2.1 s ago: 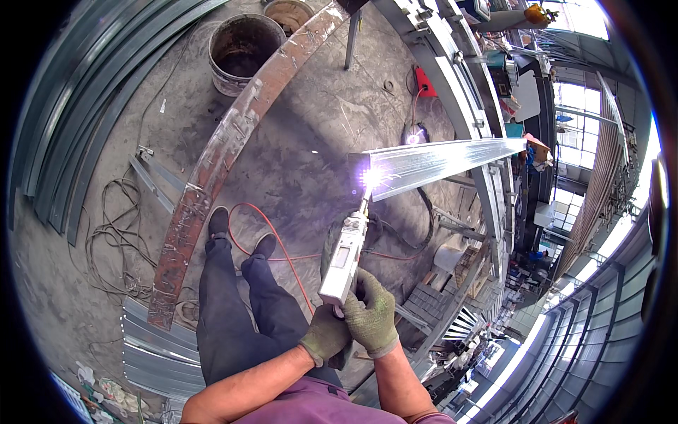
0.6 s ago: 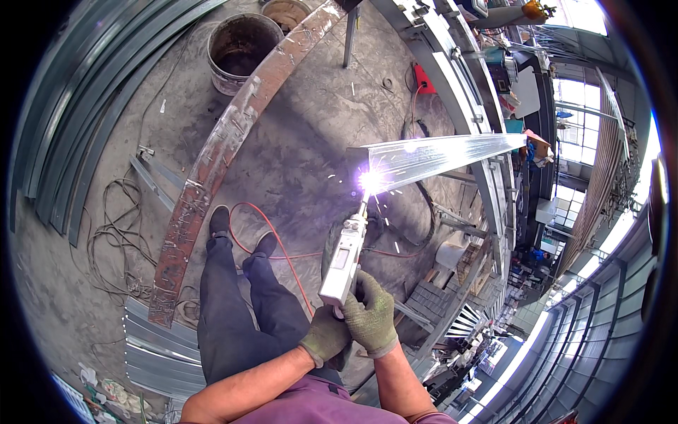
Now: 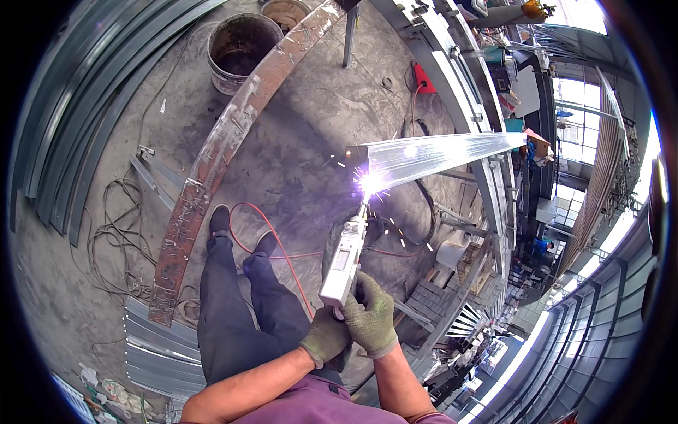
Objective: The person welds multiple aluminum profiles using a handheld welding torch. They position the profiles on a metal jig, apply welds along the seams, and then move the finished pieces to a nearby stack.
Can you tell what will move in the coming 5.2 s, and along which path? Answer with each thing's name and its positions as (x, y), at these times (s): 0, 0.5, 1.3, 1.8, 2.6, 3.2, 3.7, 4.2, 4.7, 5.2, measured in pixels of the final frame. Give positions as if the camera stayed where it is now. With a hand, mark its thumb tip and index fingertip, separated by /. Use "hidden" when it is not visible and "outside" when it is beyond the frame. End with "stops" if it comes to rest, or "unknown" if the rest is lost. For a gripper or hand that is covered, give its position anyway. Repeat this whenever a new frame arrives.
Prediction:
handheld welding torch: (344, 261) (345, 263) (345, 267) (345, 268) (346, 275) (346, 273) (344, 269) (347, 272) (338, 272) (337, 261)
right hand: (341, 292)/(348, 274) (339, 296)/(348, 276) (339, 299)/(348, 281) (339, 300)/(348, 282) (337, 309)/(351, 281) (343, 304)/(351, 280) (342, 301)/(349, 281) (339, 304)/(351, 281) (330, 305)/(344, 277) (331, 294)/(345, 266)

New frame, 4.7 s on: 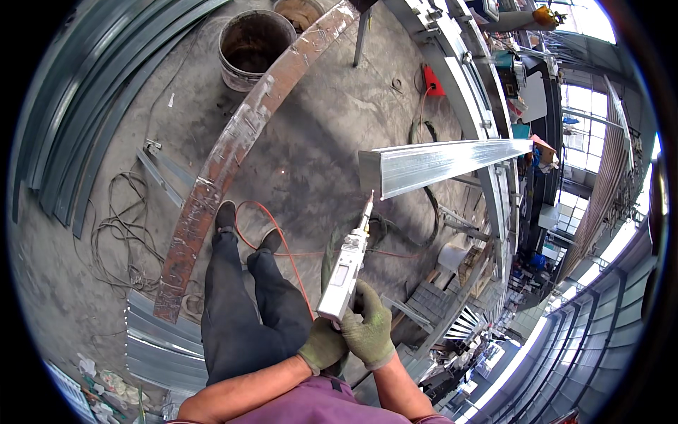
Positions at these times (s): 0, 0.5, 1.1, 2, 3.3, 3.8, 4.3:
handheld welding torch: (345, 275) (346, 264) (350, 237) (352, 233) (313, 257) (335, 275) (345, 276)
left hand: (358, 328)/(357, 314) (360, 321)/(359, 306) (362, 305)/(351, 291) (364, 300)/(364, 295) (340, 314)/(336, 285) (346, 331)/(345, 308) (350, 332)/(351, 313)
right hand: (337, 306)/(352, 279) (339, 297)/(354, 269) (345, 271)/(358, 246) (348, 267)/(360, 245) (314, 293)/(331, 256) (328, 305)/(343, 277) (337, 307)/(352, 282)

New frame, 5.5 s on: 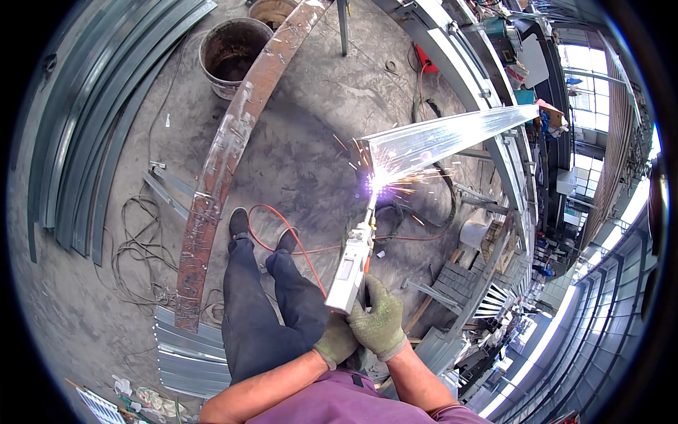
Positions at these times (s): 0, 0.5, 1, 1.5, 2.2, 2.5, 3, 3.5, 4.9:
handheld welding torch: (351, 268) (348, 272) (465, 284) (527, 291) (508, 321) (467, 303) (498, 278) (517, 274) (517, 215)
long curved metal profile frame: (461, 131) (461, 131) (461, 131) (461, 131) (461, 131) (496, 117) (485, 115) (482, 108) (503, 99)
left hand: (368, 325)/(365, 312) (359, 328)/(360, 310) (359, 319)/(358, 299) (325, 271)/(321, 260) (449, 182)/(459, 159) (447, 144)/(455, 109) (445, 136)/(455, 102) (441, 126)/(449, 91) (497, 114)/(494, 95)
right hand: (348, 299)/(359, 277) (344, 310)/(358, 285) (428, 288)/(443, 273) (521, 282)/(519, 278) (503, 313)/(503, 314) (458, 301)/(461, 302) (490, 269)/(491, 271) (513, 264)/(512, 265) (515, 212)/(517, 215)

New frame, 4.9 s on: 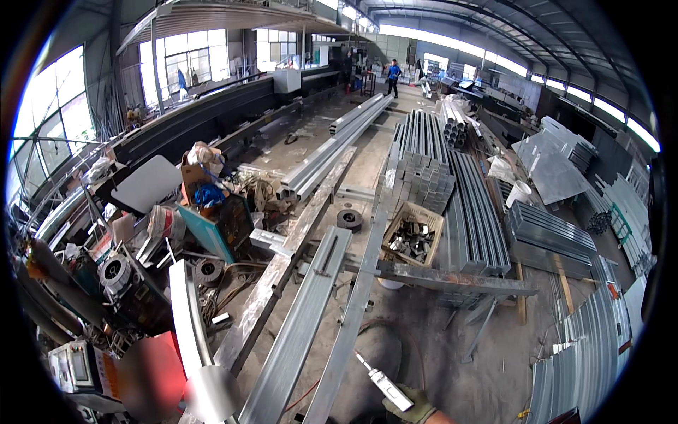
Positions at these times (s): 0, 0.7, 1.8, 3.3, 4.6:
handheld welding torch: (388, 388) (334, 389) (379, 386) (393, 395) (493, 370)
long curved metal profile frame: (203, 376) (273, 403) (336, 422) (298, 398) (316, 378)
left hand: (232, 395)/(208, 390) outside outside (260, 419)/(255, 401) (398, 361)/(396, 338)
right hand: (383, 402)/(388, 389) (333, 409)/(326, 391) (374, 403)/(375, 383) (383, 411)/(389, 399) (476, 377)/(482, 368)

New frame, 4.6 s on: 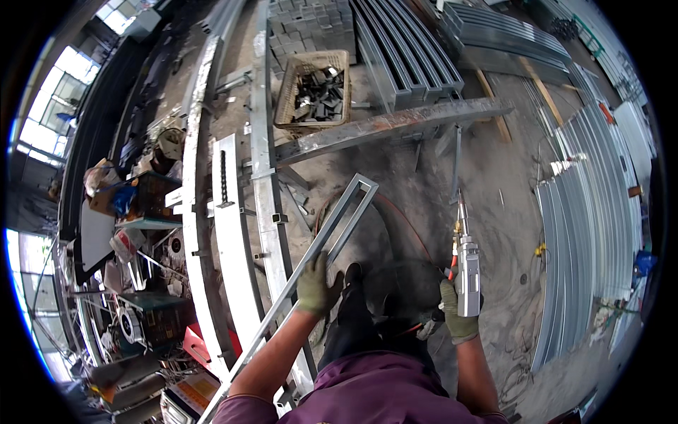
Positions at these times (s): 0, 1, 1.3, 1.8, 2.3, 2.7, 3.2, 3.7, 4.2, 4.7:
handheld welding torch: (466, 270) (415, 223) (432, 232) (401, 229) (397, 225) (396, 224) (393, 224) (394, 225) (394, 228) (396, 231)
long curved metal profile frame: (278, 318) (315, 265) (304, 267) (301, 298) stops
left hand: (340, 276)/(324, 251) (373, 222)/(378, 187) (363, 237)/(348, 202) (355, 252)/(328, 221) stops
right hand: (442, 286)/(451, 269) (393, 243)/(401, 237) (407, 251)/(415, 242) (390, 245)/(394, 235) (385, 243)/(389, 232) (383, 243)/(386, 229) (380, 242)/(385, 232) (380, 245)/(386, 240) stops

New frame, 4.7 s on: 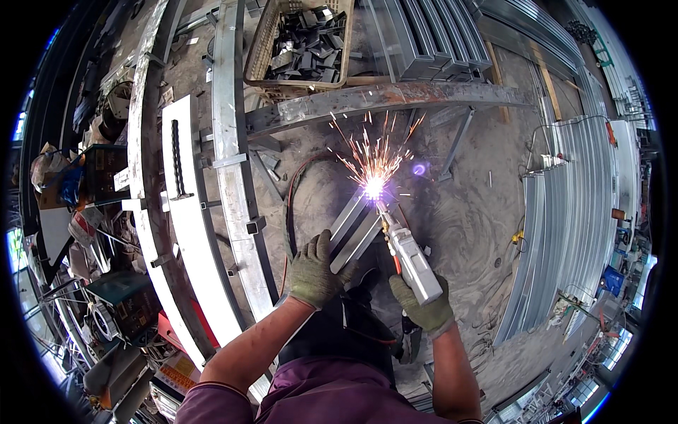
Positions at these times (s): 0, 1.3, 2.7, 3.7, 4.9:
handheld welding torch: (412, 261) hidden (458, 165) (456, 174) (460, 175)
long curved metal profile frame: (297, 326) (283, 307) (288, 316) stops
left hand: (354, 267)/(323, 231) (357, 263)/(324, 227) (295, 253)/(290, 261) stops

